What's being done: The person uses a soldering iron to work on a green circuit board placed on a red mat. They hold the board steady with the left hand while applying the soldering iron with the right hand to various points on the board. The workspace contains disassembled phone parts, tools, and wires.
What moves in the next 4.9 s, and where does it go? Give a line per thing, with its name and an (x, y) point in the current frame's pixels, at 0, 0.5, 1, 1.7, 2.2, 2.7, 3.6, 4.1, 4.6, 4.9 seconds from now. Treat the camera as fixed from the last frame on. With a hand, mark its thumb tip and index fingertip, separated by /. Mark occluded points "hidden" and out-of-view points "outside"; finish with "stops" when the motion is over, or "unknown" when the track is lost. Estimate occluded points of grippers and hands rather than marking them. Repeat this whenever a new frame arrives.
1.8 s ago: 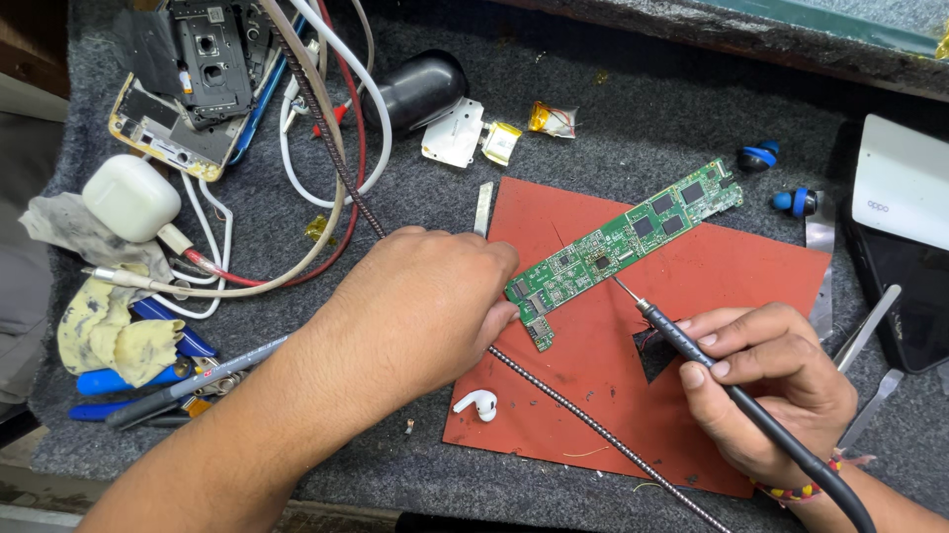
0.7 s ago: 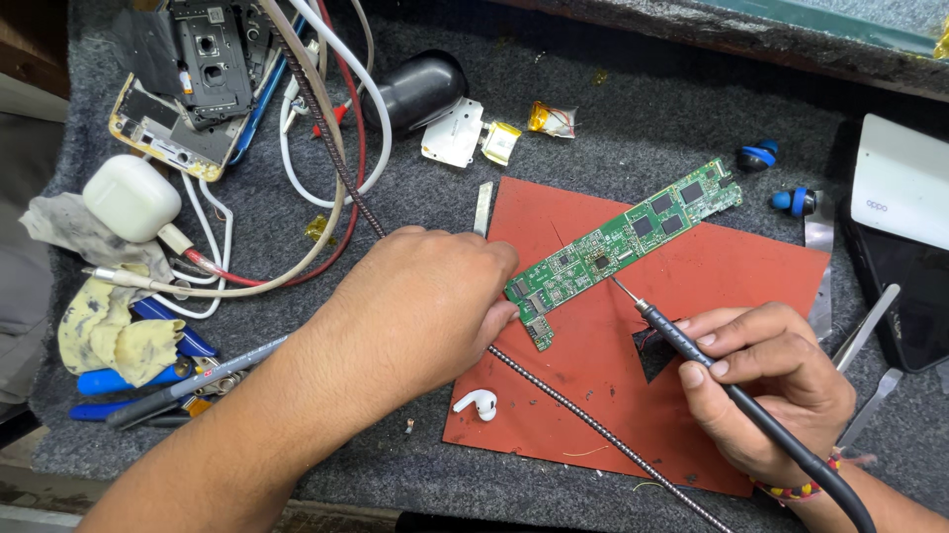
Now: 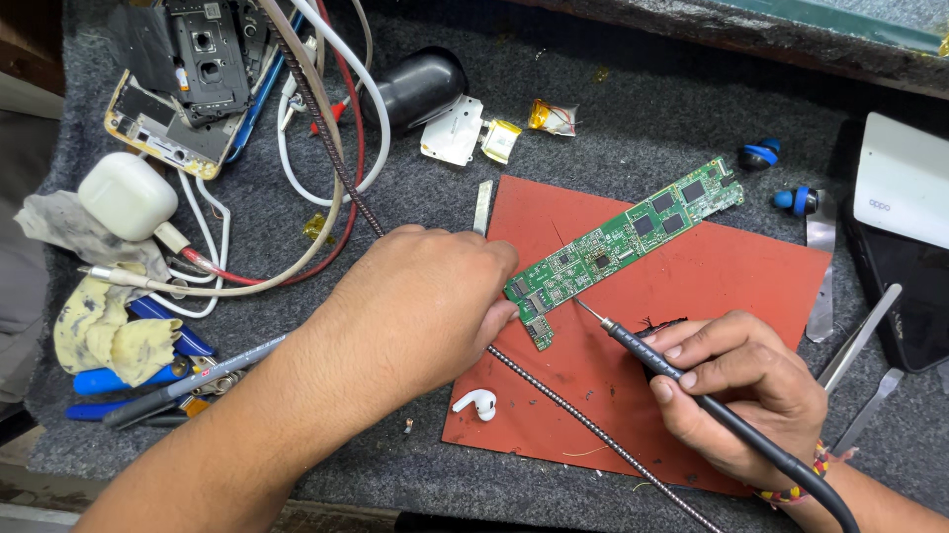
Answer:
right hand: (661, 385)/(689, 388) (655, 388)/(684, 392) (648, 391)/(680, 396) (640, 394)/(674, 395) (645, 388)/(678, 394) (654, 385)/(684, 390) (665, 375)/(694, 384) stops

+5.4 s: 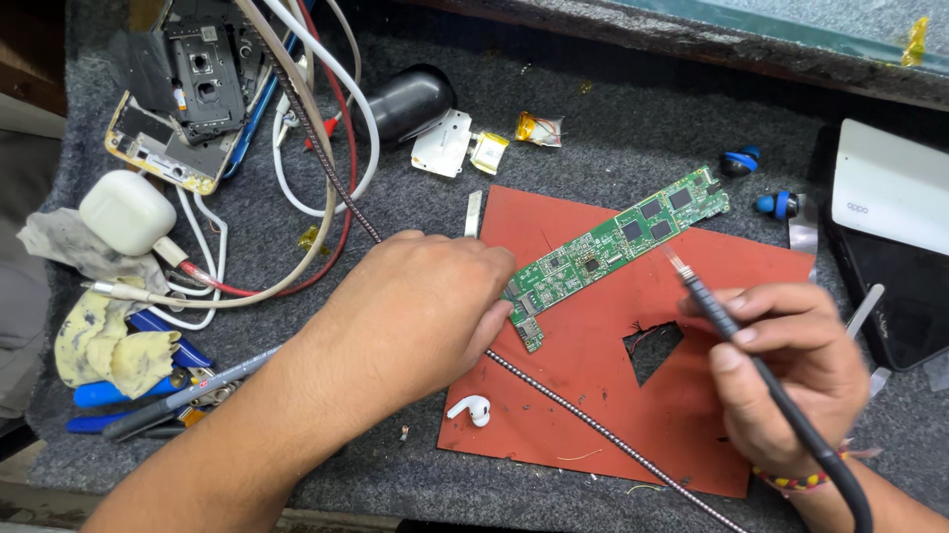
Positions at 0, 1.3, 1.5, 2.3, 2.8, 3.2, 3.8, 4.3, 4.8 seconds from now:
black soldering iron with braided cord: (762, 373) (779, 364) (778, 365) (776, 362) (774, 359) (772, 359) (765, 370) (743, 378) (734, 378)
left hand: (504, 315)/(484, 297) (560, 318)/(540, 297) (559, 316)/(538, 295) stops
right hand: (723, 345)/(744, 343) (714, 324)/(740, 328) (713, 323)/(738, 327) (712, 321)/(735, 326) (709, 320)/(734, 324) (705, 319)/(732, 323) (698, 334)/(725, 339) (676, 348)/(705, 351) (667, 352)/(696, 354)

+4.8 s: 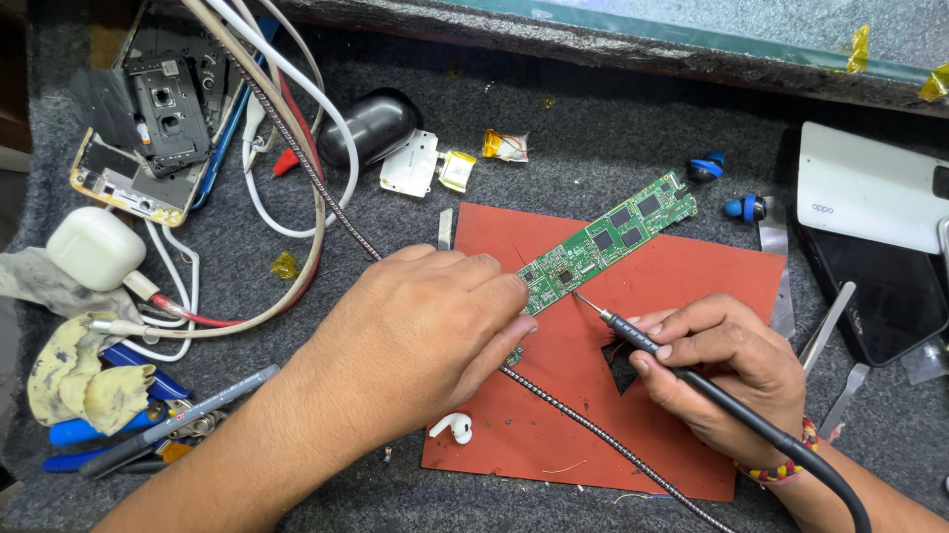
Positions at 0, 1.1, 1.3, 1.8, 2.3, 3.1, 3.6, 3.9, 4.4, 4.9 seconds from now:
black soldering iron with braided cord: (704, 385) (701, 383) (703, 382) (710, 379) (706, 379) (717, 380) (723, 371) (730, 377) (737, 368) (674, 422)
long green circuit board: (584, 258) (583, 257) (582, 257) (583, 257) (583, 257) (587, 258) (586, 267) (572, 307) (591, 325) (537, 289)
left hand: (523, 335)/(507, 313) (522, 335)/(504, 314) (521, 335)/(506, 314) (521, 337)/(506, 315) (522, 335)/(504, 314) (505, 384)/(482, 302) (506, 378)/(489, 309) (450, 300)/(484, 241) (485, 371)/(473, 252) (454, 227)/(445, 183)
right hand: (640, 363)/(667, 363) (638, 360)/(662, 361) (640, 359)/(665, 360) (647, 350)/(667, 352) (644, 348)/(662, 349) (659, 346)/(685, 346) (672, 334)/(703, 334) (680, 337)/(712, 342) (685, 326)/(715, 322) (626, 393)/(646, 389)

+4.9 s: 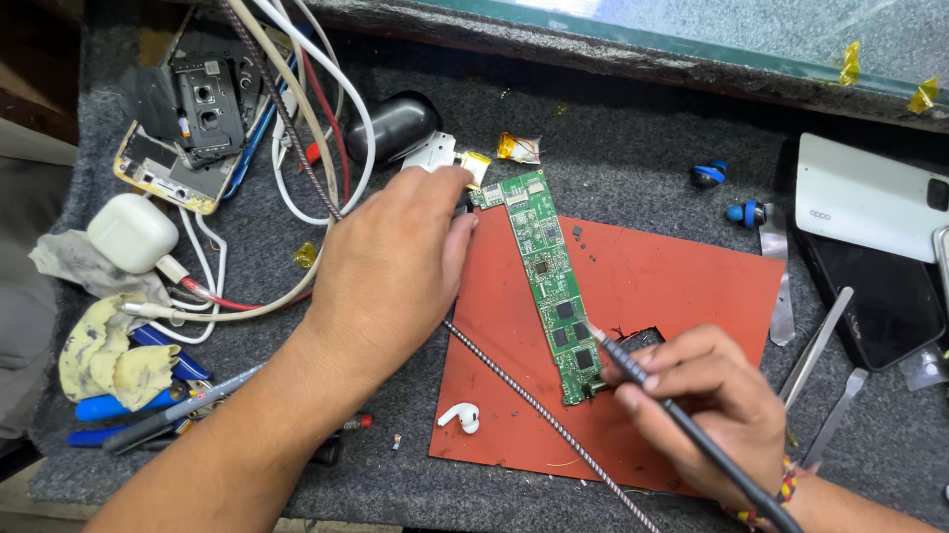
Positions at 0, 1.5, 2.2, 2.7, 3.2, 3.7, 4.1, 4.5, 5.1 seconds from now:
black soldering iron with braided cord: (682, 420) (734, 368) (708, 375) (695, 367) (687, 364) (686, 363) (686, 363) (686, 363) (693, 366)
left hand: (471, 222)/(464, 180) (551, 432)/(564, 363) (566, 392)/(510, 375) (537, 370)/(497, 351) (538, 362)/(507, 334) (540, 363)/(499, 342) stops
right hand: (634, 391)/(654, 387) (681, 355)/(702, 350) (648, 358)/(661, 353) (640, 356)/(652, 349) (637, 355)/(647, 347) (636, 355)/(648, 347) (639, 355)/(649, 346) (636, 353)/(648, 348) (644, 354)/(660, 352)

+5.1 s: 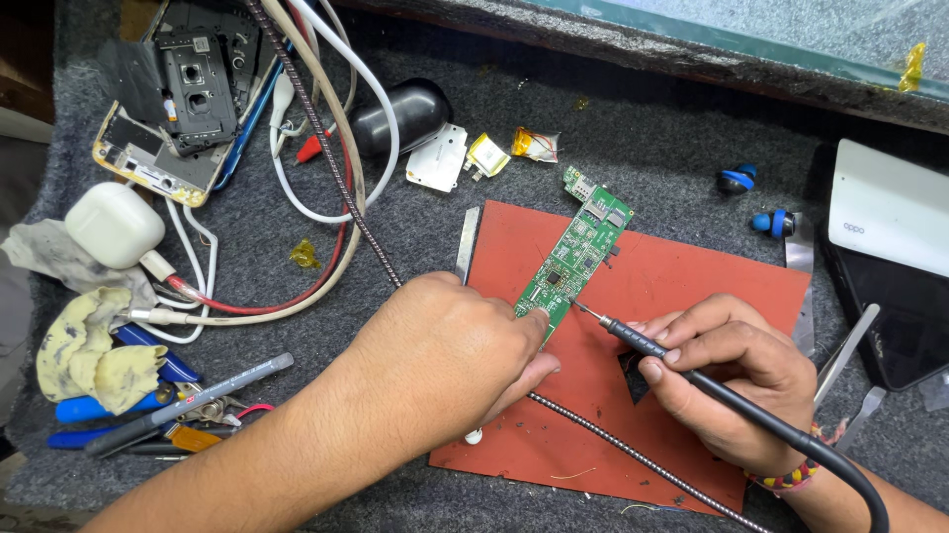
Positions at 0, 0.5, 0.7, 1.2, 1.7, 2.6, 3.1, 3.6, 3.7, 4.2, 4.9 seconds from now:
left hand: (547, 376)/(506, 355) (547, 378)/(506, 355) (549, 376)/(507, 353) (548, 376)/(508, 351) (549, 375)/(507, 355) (545, 375)/(507, 354) (549, 377)/(509, 355) (546, 376)/(507, 354) (547, 373)/(508, 351) (546, 371)/(521, 338) (548, 370)/(524, 335)

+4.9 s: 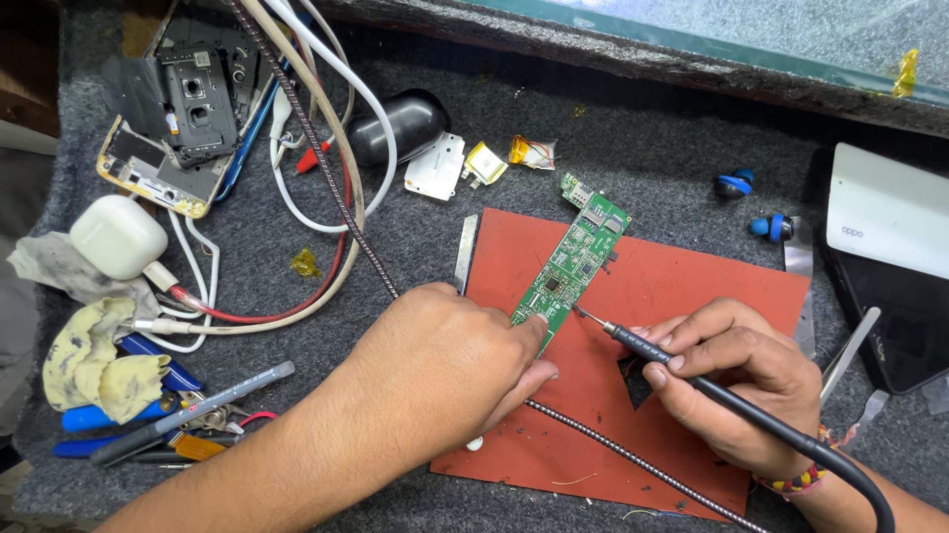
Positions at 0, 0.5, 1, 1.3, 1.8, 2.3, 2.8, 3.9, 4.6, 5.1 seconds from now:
black soldering iron with braided cord: (709, 388) (708, 386) (711, 385) (712, 385) (709, 384) (708, 384) (714, 378) (709, 382) (706, 386) (724, 376)
left hand: (548, 380)/(523, 345) (546, 383)/(524, 344) (546, 383)/(513, 354) (546, 383)/(511, 358) (545, 382)/(508, 359) (544, 381)/(512, 353) (545, 380)/(513, 352) (544, 380)/(512, 349) (541, 378)/(511, 349) (555, 381)/(534, 351)
right hand: (659, 375)/(680, 377) (660, 374)/(677, 374) (659, 370)/(677, 370) (657, 369)/(676, 369) (658, 368)/(674, 370) (658, 371)/(674, 371) (660, 362)/(679, 362) (656, 367)/(672, 366) (654, 371)/(670, 371) (670, 357)/(691, 353)

